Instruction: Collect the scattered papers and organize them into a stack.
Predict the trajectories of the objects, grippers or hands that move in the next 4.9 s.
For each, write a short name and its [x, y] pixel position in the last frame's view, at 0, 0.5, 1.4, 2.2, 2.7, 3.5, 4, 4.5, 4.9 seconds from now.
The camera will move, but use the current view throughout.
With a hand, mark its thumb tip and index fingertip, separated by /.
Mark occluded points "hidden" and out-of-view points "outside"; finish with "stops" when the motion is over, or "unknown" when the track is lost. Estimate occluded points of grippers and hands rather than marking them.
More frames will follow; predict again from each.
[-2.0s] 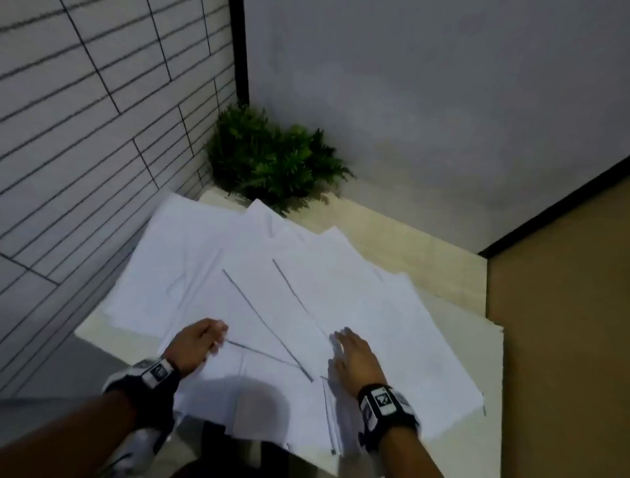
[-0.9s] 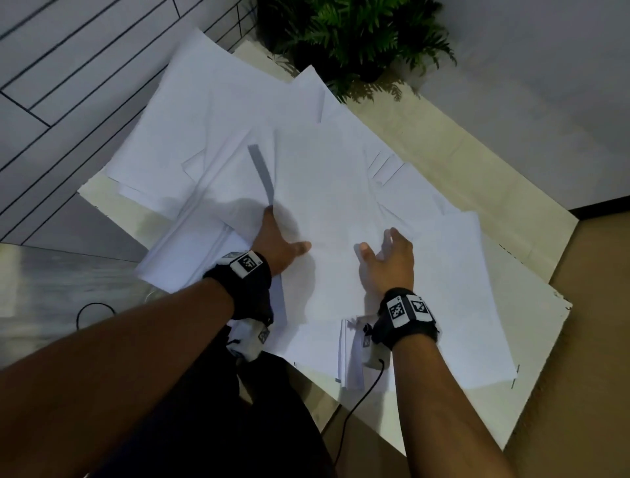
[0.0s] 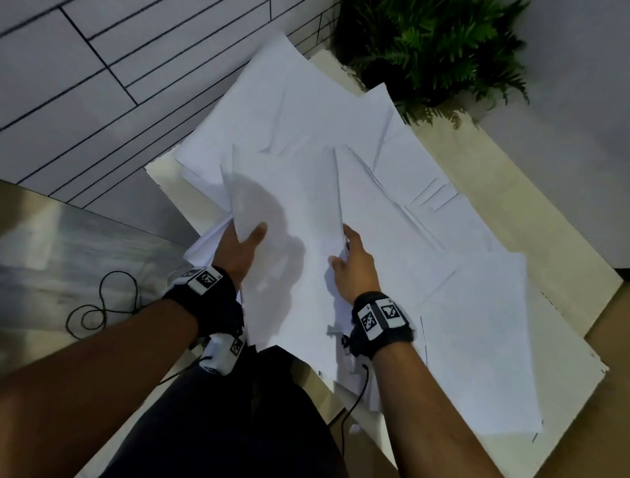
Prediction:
stack of white papers: [288, 251] [276, 247] [297, 230] [353, 288] [341, 319] [332, 306] [291, 297] [283, 294] [268, 306]
white paper sheets: [379, 237] [355, 249] [464, 199] hidden hidden hidden hidden hidden hidden
white paper sheets: [477, 340] [477, 340] [477, 340] [477, 340] [477, 340] [477, 340] [455, 330] [506, 271] [349, 261]
left hand: [264, 226]/[257, 215] [235, 243]/[233, 223] [259, 204]/[257, 192] [327, 250]/[331, 238] [332, 245]/[337, 212] [314, 242]/[303, 230] [269, 231]/[260, 217] [256, 232]/[247, 215] [253, 235]/[242, 219]
right hand: [332, 255]/[343, 227] [368, 244]/[391, 222] [496, 256]/[488, 248] [408, 257]/[448, 242] [390, 266]/[426, 234] [468, 268]/[486, 258] [493, 332]/[496, 338] [519, 259]/[520, 266] [381, 239]/[403, 224]

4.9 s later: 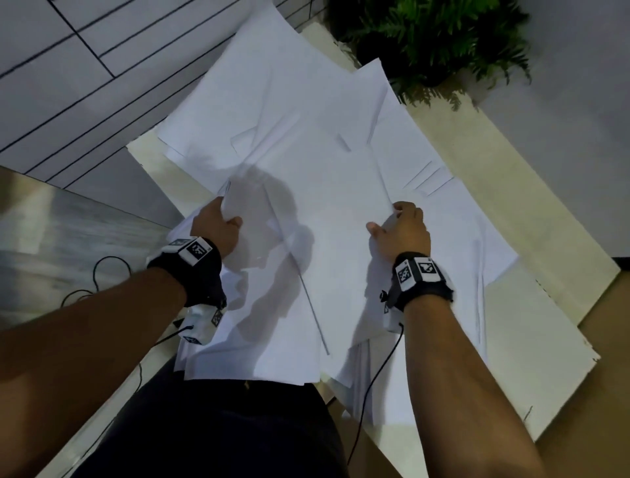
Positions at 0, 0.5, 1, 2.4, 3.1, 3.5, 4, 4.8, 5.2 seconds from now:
stack of white papers: [254, 291] [268, 268] [318, 272] [301, 293] [291, 262] [323, 285] [318, 300] [318, 304] [311, 291]
white paper sheets: [340, 246] [446, 180] hidden hidden hidden hidden hidden hidden hidden
white paper sheets: [453, 315] [453, 315] [453, 315] [455, 306] [390, 273] hidden hidden hidden hidden
white paper sheets: hidden hidden hidden hidden hidden hidden [404, 212] [400, 232] [527, 211]
left hand: [239, 218]/[229, 201] [241, 203]/[234, 189] [294, 176]/[287, 173] [278, 226]/[274, 212] [284, 210]/[278, 200] [298, 217]/[289, 190] [317, 223]/[317, 178] [293, 232]/[291, 217] [269, 219]/[264, 200]
right hand: [372, 223]/[395, 208] [489, 203]/[494, 200] [373, 260]/[374, 266] [514, 297]/[517, 298] [448, 262]/[446, 259] [379, 228]/[414, 213] [339, 216]/[346, 198] [391, 261]/[395, 261] [587, 239]/[583, 238]

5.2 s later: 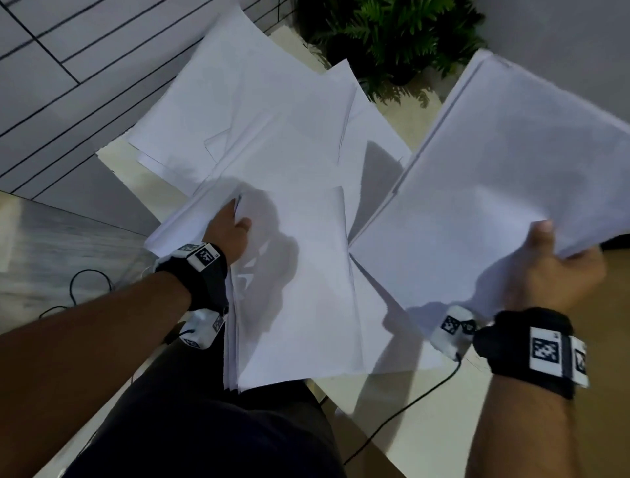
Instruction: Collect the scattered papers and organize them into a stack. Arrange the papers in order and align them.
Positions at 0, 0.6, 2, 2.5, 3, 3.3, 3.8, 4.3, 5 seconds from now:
stack of white papers: [293, 288] [285, 286] [293, 281] [294, 288] [294, 286] [293, 286] [297, 281] [277, 288] [331, 265]
white paper sheets: [487, 197] [463, 192] hidden hidden hidden hidden hidden hidden hidden
white paper sheets: [389, 330] [389, 330] [379, 265] [375, 269] [412, 288] [416, 288] [482, 242] [339, 283] hidden
left hand: [247, 220]/[241, 201] [251, 207]/[247, 193] [257, 210]/[243, 198] [262, 222]/[247, 205] [262, 221]/[245, 205] [259, 215]/[244, 205] [267, 217]/[257, 201] [284, 200]/[287, 196] [305, 215]/[298, 201]
right hand: [541, 220]/[539, 219] [506, 217]/[501, 222] [390, 243]/[407, 240] [383, 241]/[391, 245] [452, 261]/[454, 265] [459, 261]/[461, 264] [532, 240]/[532, 238] [375, 252]/[383, 252] [379, 247]/[373, 252]

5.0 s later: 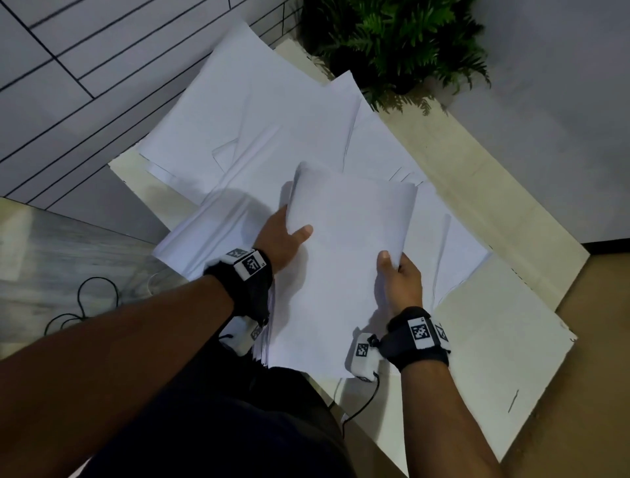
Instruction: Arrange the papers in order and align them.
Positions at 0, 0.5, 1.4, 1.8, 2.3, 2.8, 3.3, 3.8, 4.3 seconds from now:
stack of white papers: [337, 271] [364, 286] [363, 293] [366, 290] [366, 290] [366, 290] [372, 306] [367, 298] [357, 313]
white paper sheets: [246, 207] [272, 222] [279, 226] [286, 230] [287, 233] [290, 233] [328, 214] hidden hidden
left hand: [310, 222]/[304, 209] [257, 234]/[231, 194] [243, 213]/[219, 198] [239, 212]/[224, 199] [255, 218]/[227, 198] [250, 200]/[228, 191] [290, 190]/[273, 176] [339, 282]/[328, 239] [354, 225]/[365, 207]
right hand: [384, 252]/[378, 258] [407, 288]/[414, 281] [405, 295]/[409, 293] [405, 293]/[408, 291] [405, 293]/[409, 292] [406, 293]/[411, 292] [410, 292]/[409, 291] [406, 295]/[408, 288] [404, 283]/[413, 274]

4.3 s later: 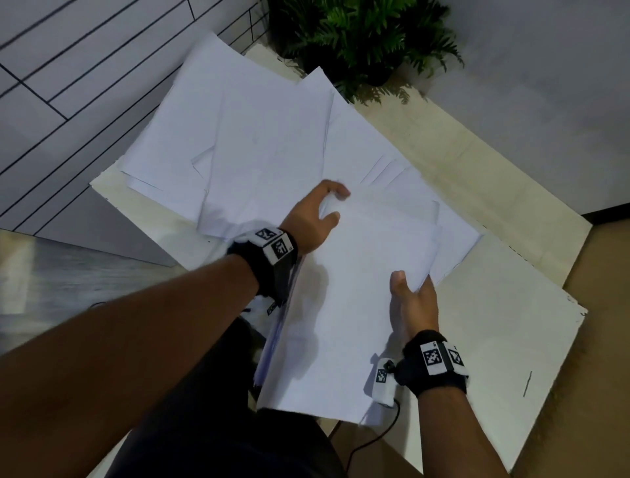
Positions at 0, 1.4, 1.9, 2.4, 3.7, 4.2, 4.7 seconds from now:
stack of white papers: [349, 306] [348, 281] [349, 280] [349, 279] [341, 310] [344, 287] [333, 298]
white paper sheets: [264, 163] [264, 159] [259, 150] [264, 160] [297, 126] [342, 272] hidden
left hand: [336, 216]/[345, 196] [232, 199]/[209, 188] [217, 178]/[215, 163] [244, 159]/[236, 149] [243, 119]/[238, 92] [310, 269]/[292, 223] [309, 205]/[285, 167]
right hand: [396, 271]/[405, 261] [388, 265]/[394, 265] [389, 265]/[396, 264] [389, 265]/[395, 264] [392, 263]/[403, 266] [407, 262]/[408, 263] [378, 276]/[376, 272]

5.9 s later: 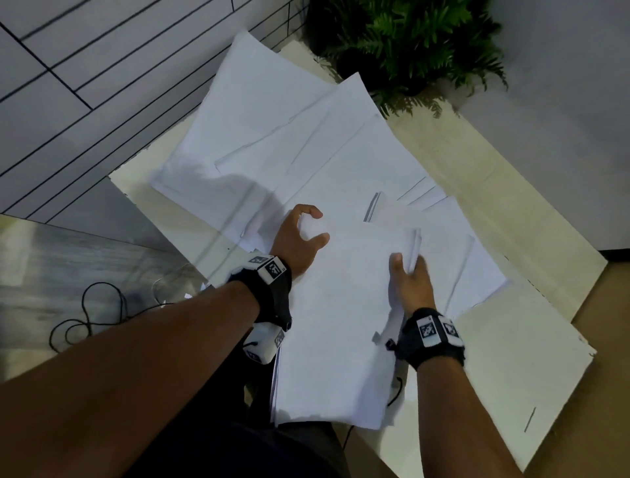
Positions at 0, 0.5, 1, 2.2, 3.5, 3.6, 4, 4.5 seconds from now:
stack of white papers: [340, 320] [368, 297] [369, 295] [358, 274] [332, 302] [323, 311] [319, 321] [341, 285]
white paper sheets: [340, 158] [340, 158] [347, 143] [358, 262] hidden hidden hidden hidden
left hand: [325, 234]/[319, 218] [310, 204]/[281, 166] [291, 161]/[283, 137] [317, 280]/[304, 218] [332, 214]/[321, 174] [330, 217]/[325, 189] [316, 227]/[305, 209] [311, 171]/[296, 153]
right hand: [395, 253]/[402, 250] [413, 287]/[415, 287] [414, 282]/[418, 287] [400, 257]/[406, 251] [407, 215]/[420, 191] [399, 221]/[396, 212] [408, 238]/[403, 232] [399, 268]/[398, 261]

